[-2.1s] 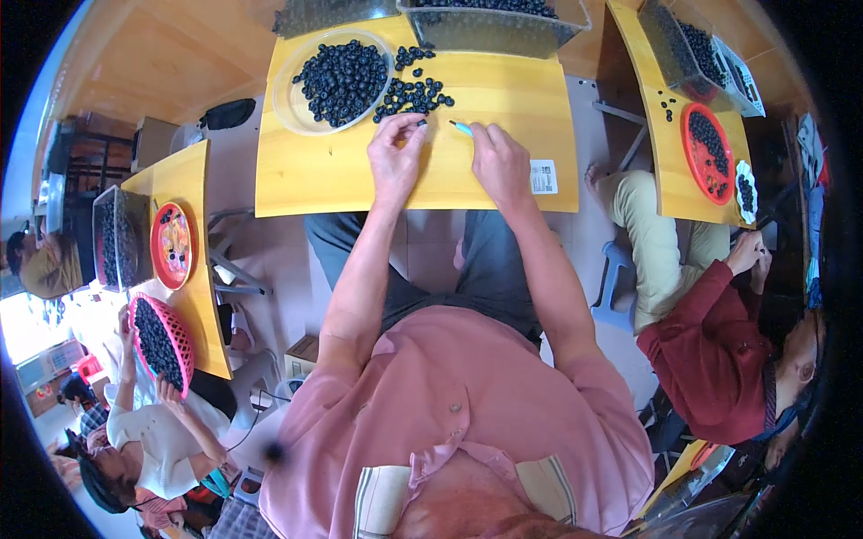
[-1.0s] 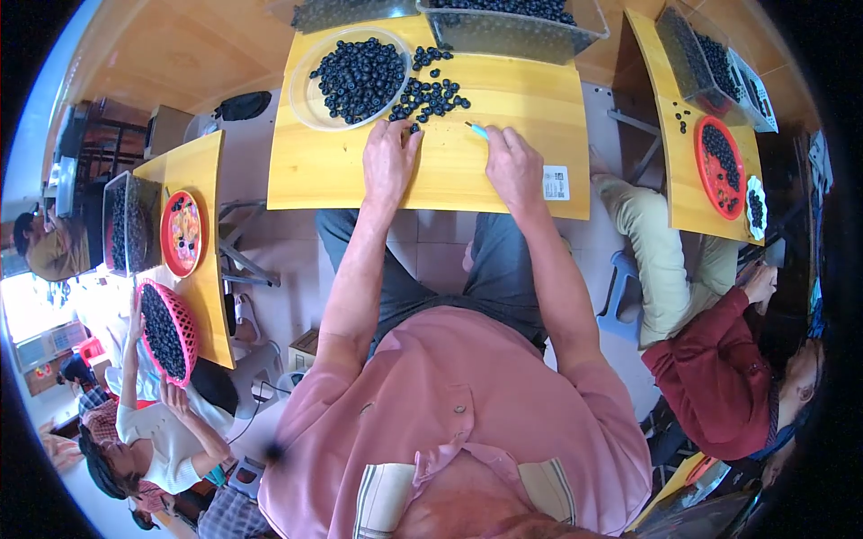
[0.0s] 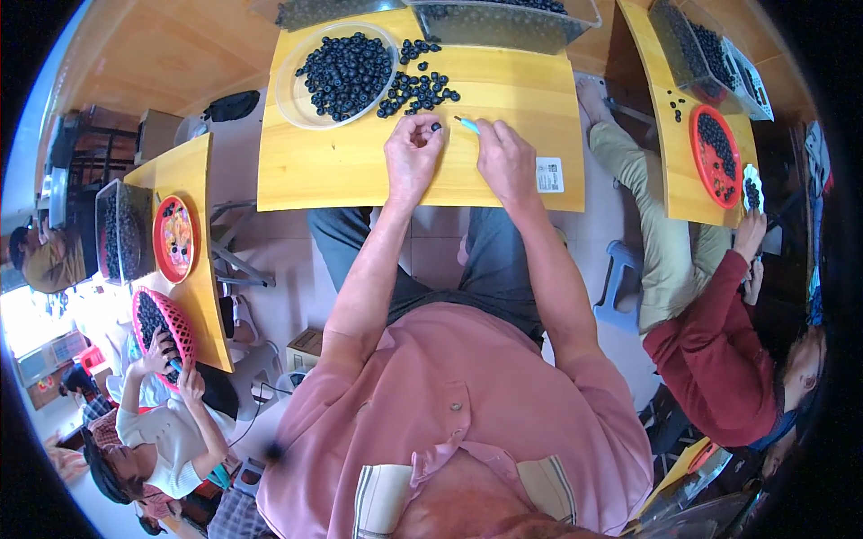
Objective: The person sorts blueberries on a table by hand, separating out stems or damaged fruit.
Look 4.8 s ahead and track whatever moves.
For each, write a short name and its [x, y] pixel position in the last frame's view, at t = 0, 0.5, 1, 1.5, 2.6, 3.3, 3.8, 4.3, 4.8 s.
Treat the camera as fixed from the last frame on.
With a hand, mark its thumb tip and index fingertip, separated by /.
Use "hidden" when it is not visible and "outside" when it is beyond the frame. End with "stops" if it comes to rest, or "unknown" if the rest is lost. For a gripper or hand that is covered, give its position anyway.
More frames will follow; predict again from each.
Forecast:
dark blueberry: [436, 127] [444, 128] [447, 130] [446, 128] [343, 81] hidden hidden hidden hidden
dark blueberry: hidden hidden hidden hidden hidden [419, 121] [443, 129] stops
left hand: [443, 129]/[439, 122] [449, 134]/[441, 113] [451, 135]/[441, 116] [450, 134]/[437, 114] [351, 81]/[347, 67] [427, 125]/[420, 114] [448, 133]/[439, 117] stops

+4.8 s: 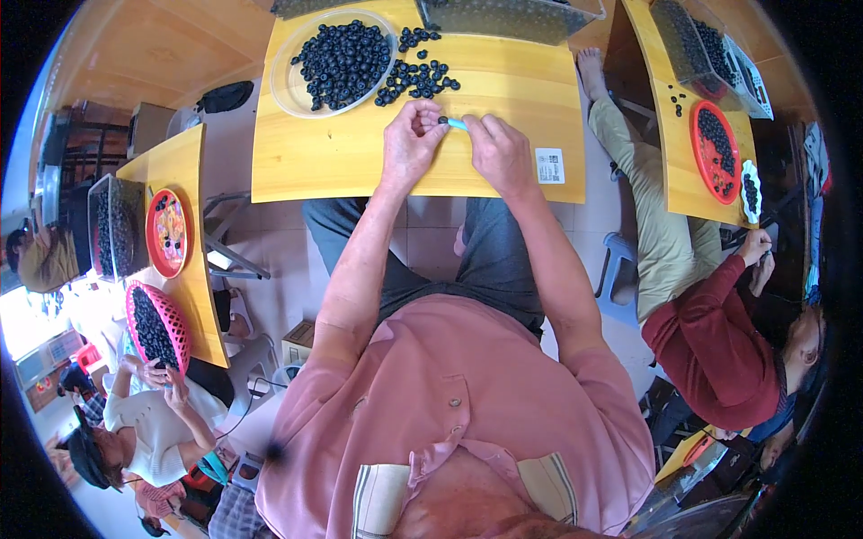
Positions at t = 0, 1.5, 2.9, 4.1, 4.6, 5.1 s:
dark blueberry: hidden [422, 105] [444, 116] [444, 116] hidden hidden
left hand: [446, 125]/[438, 108] [424, 109]/[415, 99] [447, 122]/[441, 103] [448, 122]/[435, 102] [392, 98]/[386, 86] [426, 100]/[422, 88]

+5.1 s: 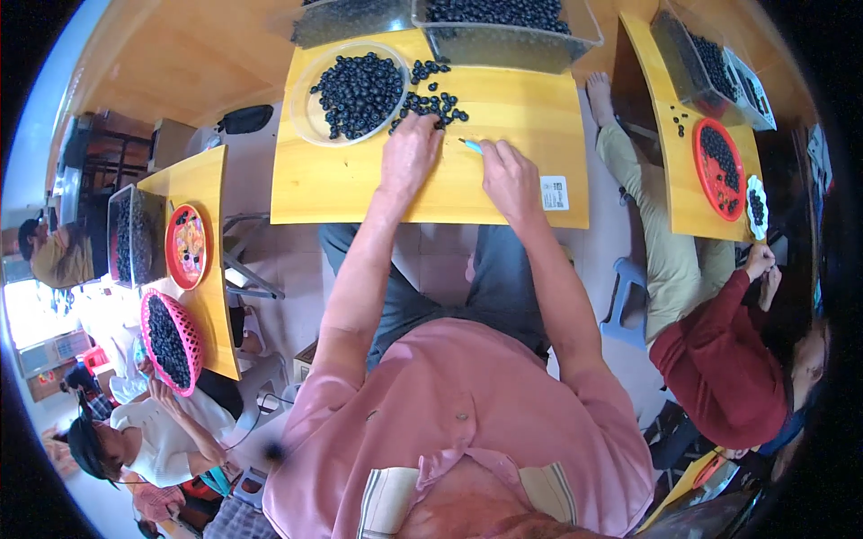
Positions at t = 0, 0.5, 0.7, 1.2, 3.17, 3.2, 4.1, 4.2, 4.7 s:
dark blueberry: hidden [447, 134] [442, 133] [452, 144] [368, 100] [365, 98] hidden hidden hidden
left hand: [440, 132]/[436, 121] [450, 139]/[442, 130] [446, 138]/[442, 128] [456, 148]/[450, 133] [380, 111]/[374, 98] [370, 105]/[363, 92] [446, 139]/[441, 131] [445, 142]/[442, 130] [455, 147]/[452, 131]

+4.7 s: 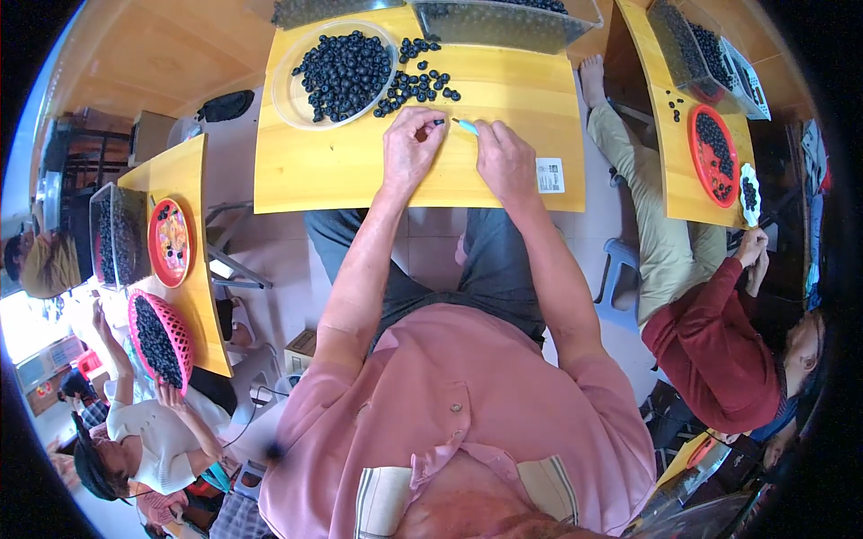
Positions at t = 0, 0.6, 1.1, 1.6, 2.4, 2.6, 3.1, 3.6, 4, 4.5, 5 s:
left hand: [444, 126]/[440, 109] [447, 131]/[443, 109] [447, 127]/[436, 104] [359, 89]/[354, 76] [442, 125]/[437, 113] [438, 129]/[432, 117] [437, 131]/[435, 117] [444, 132]/[438, 121] [447, 134]/[437, 114] stops

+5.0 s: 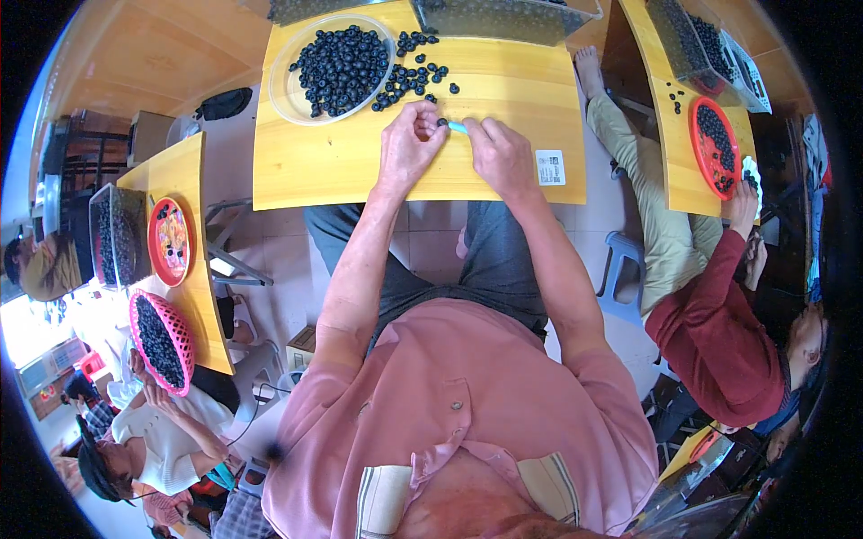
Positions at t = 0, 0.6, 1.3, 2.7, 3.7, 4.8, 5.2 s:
dark blueberry: [430, 98] [430, 98] [430, 98] [426, 113] [443, 123] hidden hidden
left hand: [446, 128]/[432, 107] [444, 128]/[431, 112] [361, 88]/[357, 69] [432, 118]/[427, 107] [447, 128]/[437, 108] [380, 97]/[376, 90] [436, 87]/[454, 75]

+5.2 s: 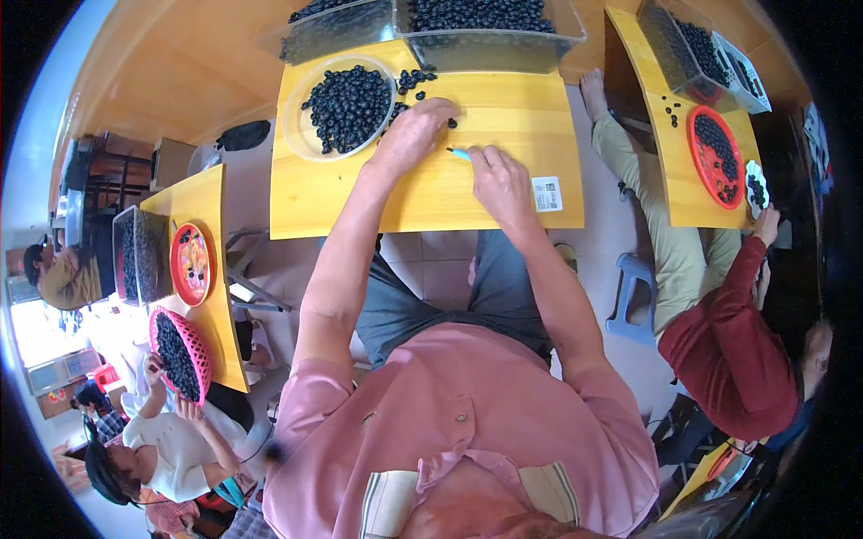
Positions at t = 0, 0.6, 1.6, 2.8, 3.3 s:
dark blueberry: [452, 123] [449, 125] [441, 158] [420, 150] hidden
left hand: [437, 123]/[453, 110] [448, 135]/[452, 124] [446, 163]/[437, 143] [423, 155]/[418, 147] [311, 149]/[293, 145]

